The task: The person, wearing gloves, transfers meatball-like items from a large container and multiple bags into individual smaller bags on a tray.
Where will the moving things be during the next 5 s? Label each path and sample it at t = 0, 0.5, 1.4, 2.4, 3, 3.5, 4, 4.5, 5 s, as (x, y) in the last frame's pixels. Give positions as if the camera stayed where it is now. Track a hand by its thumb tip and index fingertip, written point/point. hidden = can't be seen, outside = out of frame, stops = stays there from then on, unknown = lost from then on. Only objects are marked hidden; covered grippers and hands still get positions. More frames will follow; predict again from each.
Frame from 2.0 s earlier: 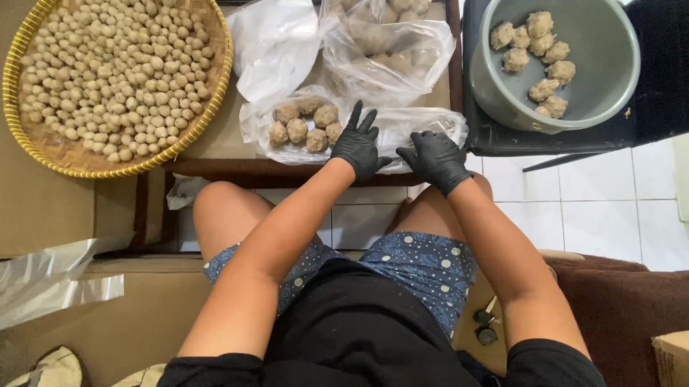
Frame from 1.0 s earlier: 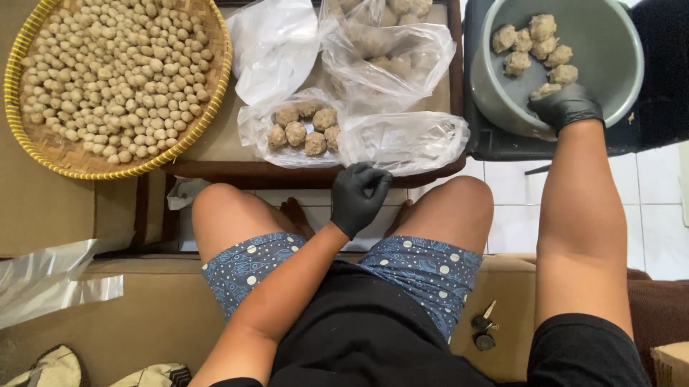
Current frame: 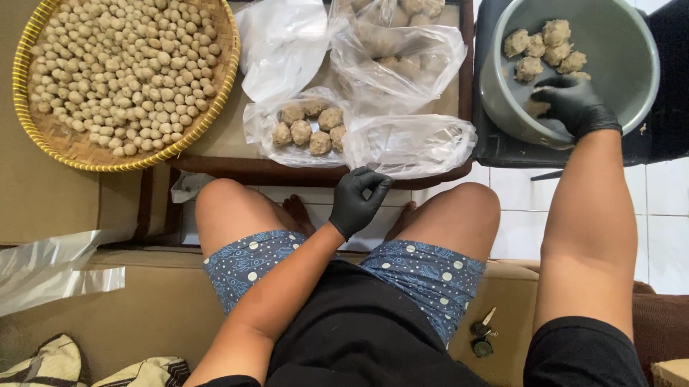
large beige meatball: (538, 105) (514, 111) (395, 171) (370, 172) (384, 173) (380, 139) (375, 144) stops
large beige meatball: (551, 127) (551, 127) (551, 127) (551, 127) (551, 127) (551, 127) (551, 127) (549, 109) (548, 96)
left hand: (390, 181)/(389, 184) (400, 193)/(404, 182) (400, 188)/(389, 152) (357, 167)/(367, 156) (361, 167)/(373, 170) (346, 169)/(355, 166) (352, 164)/(362, 164) (339, 164)/(357, 166) (334, 170)/(350, 171)
right hand: (531, 91)/(531, 89) (510, 127)/(518, 88) (389, 184)/(402, 142) (383, 179)/(391, 159) (383, 182)/(393, 148) (377, 149)/(385, 125) (383, 152)/(381, 138) (521, 66)/(528, 56) (521, 105)/(523, 91)

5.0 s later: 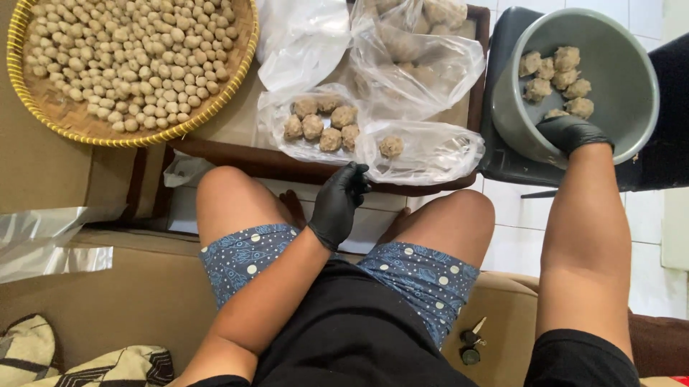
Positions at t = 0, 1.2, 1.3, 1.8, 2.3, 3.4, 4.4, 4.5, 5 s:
large beige meatball: (556, 115) (545, 104) (516, 120) (412, 164) (394, 172) (397, 186) stops
left hand: (349, 164)/(365, 167) (371, 168)/(385, 167) (396, 169)/(406, 160) (416, 167)/(412, 143) (408, 190)/(396, 146) (409, 205)/(401, 159) (408, 200)/(397, 159) stops
right hand: (530, 121)/(531, 108) (541, 114)/(559, 88) (509, 132)/(530, 98) (401, 176)/(426, 149) (409, 191)/(418, 159) (411, 195)/(413, 164) (409, 188)/(408, 165) stops

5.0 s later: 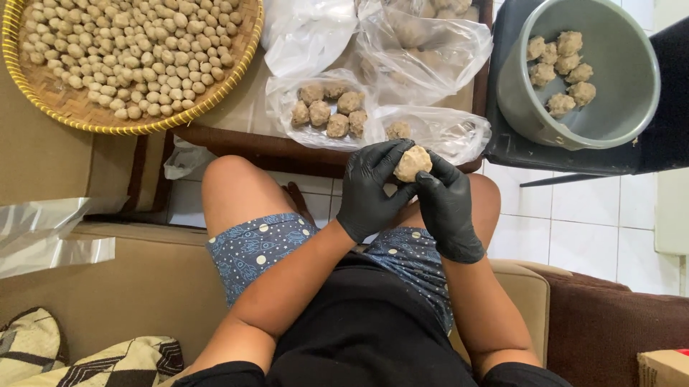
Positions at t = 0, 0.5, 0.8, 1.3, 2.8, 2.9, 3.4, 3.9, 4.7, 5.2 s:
large beige meatball: (412, 163) (411, 163) (410, 169) (430, 143) (415, 124) stops
left hand: (423, 181)/(411, 140) (420, 180)/(409, 141) (418, 184)/(407, 147) (391, 164)/(385, 144) (389, 165)/(388, 154) (389, 166)/(389, 154) (387, 165)/(388, 155) (391, 165)/(391, 155) (391, 162)/(394, 152) (395, 161)/(398, 154)
right hand: (420, 171)/(422, 148) (418, 170)/(419, 149) (416, 170)/(422, 148) (423, 151)/(432, 132) (414, 135)/(423, 130) (407, 137)/(421, 133) (403, 134)/(426, 133) (478, 100)/(481, 100) (534, 112)/(548, 102) (532, 108)/(538, 87)

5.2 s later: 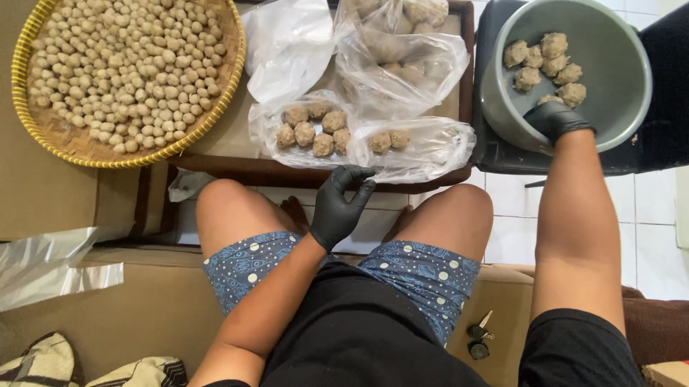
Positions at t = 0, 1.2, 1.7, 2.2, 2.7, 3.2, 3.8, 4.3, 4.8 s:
large beige meatball: (550, 102) (388, 167) (364, 183) (359, 177) (356, 178) (367, 178) (378, 172) (412, 112) (408, 76)
left hand: (371, 183)/(373, 174) (380, 157)/(400, 142) (360, 156)/(375, 166) (349, 167)/(361, 157) (368, 190)/(349, 161) (368, 194)/(348, 162) (371, 194)/(338, 154) (345, 183)/(312, 153) (341, 158)/(328, 133)
right hand: (521, 113)/(527, 90) (377, 184)/(393, 142) (377, 194)/(388, 161) (366, 183)/(369, 162) (367, 188)/(370, 166) (379, 181)/(380, 161) (370, 189)/(393, 146) (401, 123)/(422, 95) (402, 79)/(408, 66)

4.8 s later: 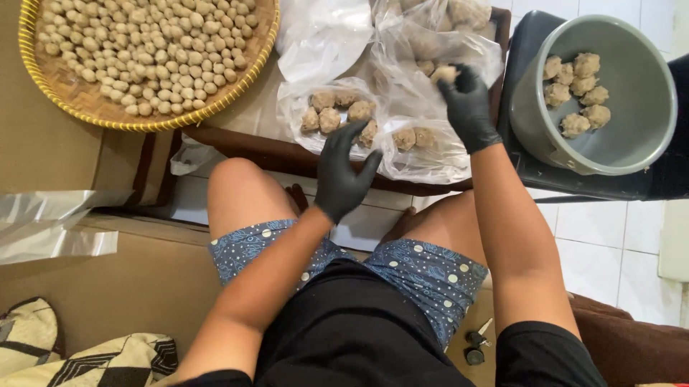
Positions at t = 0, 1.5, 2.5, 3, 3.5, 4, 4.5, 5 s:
large beige meatball: (595, 116) (595, 116) (595, 116) (595, 116) (591, 109) (628, 44) (468, 98) (452, 122)
clear plastic bag with meatballs: (436, 67) (427, 83) (437, 74) stops
left hand: (380, 149)/(370, 121) (396, 93)/(402, 75) (373, 158)/(375, 151) (360, 163)/(360, 156) (376, 163)/(377, 157) (386, 166)/(390, 161) (385, 164)/(390, 160) (440, 145)/(433, 99)
right hand: (438, 78)/(446, 65) (439, 96)/(447, 81) (611, 84)/(617, 82) (570, 114)/(579, 105) (571, 112)/(581, 102) (600, 52)/(637, 40) (443, 113)/(466, 87) (450, 121)/(447, 113)

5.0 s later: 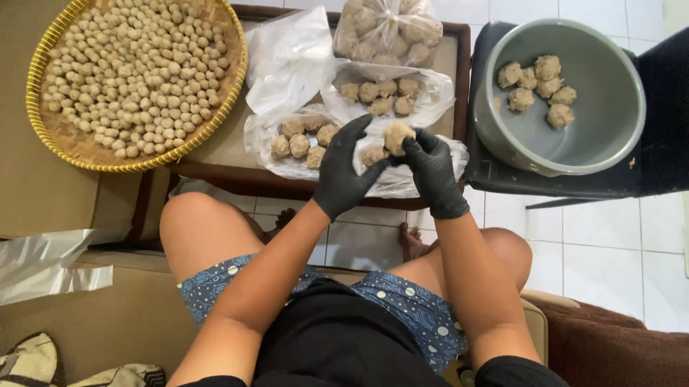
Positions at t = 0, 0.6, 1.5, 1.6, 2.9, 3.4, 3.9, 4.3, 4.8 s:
large beige meatball: (399, 137) (381, 151) (379, 137) (379, 137) (373, 140) (366, 144) (363, 150) (384, 146) (413, 150)
left hand: (387, 160)/(372, 117) (397, 163)/(391, 140) (391, 148)/(377, 119) (389, 152)/(375, 121) (368, 149)/(362, 124) (372, 156)/(354, 124) (349, 144)/(363, 137) (353, 150)/(372, 162) (364, 158)/(372, 165)
right hand: (404, 135)/(403, 128) (397, 130)/(388, 151) (377, 158)/(390, 123) (378, 159)/(392, 121) (374, 159)/(382, 127) (371, 161)/(383, 129) (370, 167)/(375, 129) (373, 163)/(383, 128) (419, 123)/(412, 134)

